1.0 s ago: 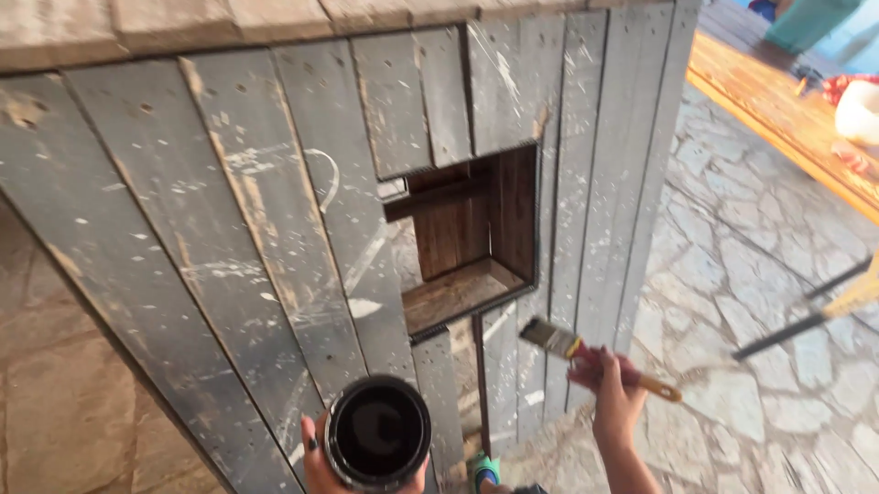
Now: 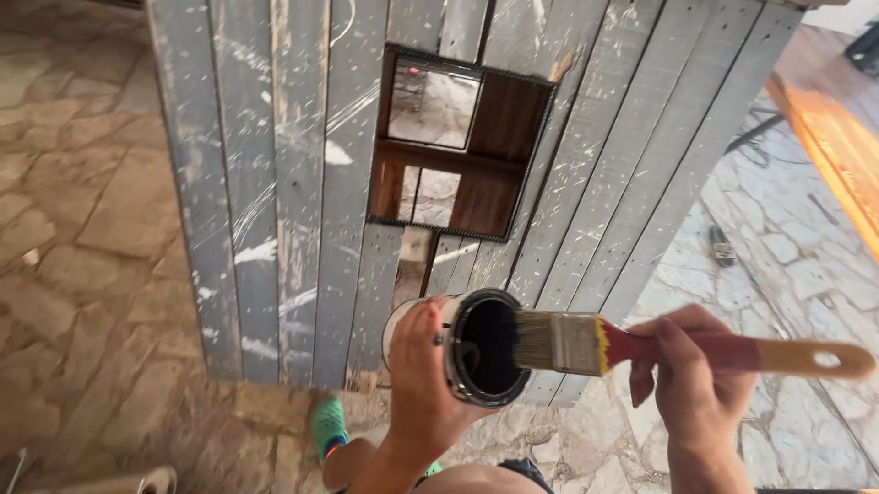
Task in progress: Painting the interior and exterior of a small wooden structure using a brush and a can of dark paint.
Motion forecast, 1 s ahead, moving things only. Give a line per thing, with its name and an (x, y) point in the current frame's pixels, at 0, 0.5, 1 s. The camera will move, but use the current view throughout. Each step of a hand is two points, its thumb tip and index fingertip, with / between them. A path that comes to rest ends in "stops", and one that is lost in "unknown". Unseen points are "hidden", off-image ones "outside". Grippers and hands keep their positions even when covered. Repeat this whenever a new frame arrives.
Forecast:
can of dark paint: (464, 347) (464, 401) (481, 409)
paintbrush with red and yellow handle: (659, 349) (567, 378) (630, 372)
left hand: (514, 381)/(435, 312) (521, 417)/(454, 387) (544, 450)/(438, 385)
right hand: (665, 328)/(640, 337) (531, 379)/(539, 393) (638, 349)/(623, 370)

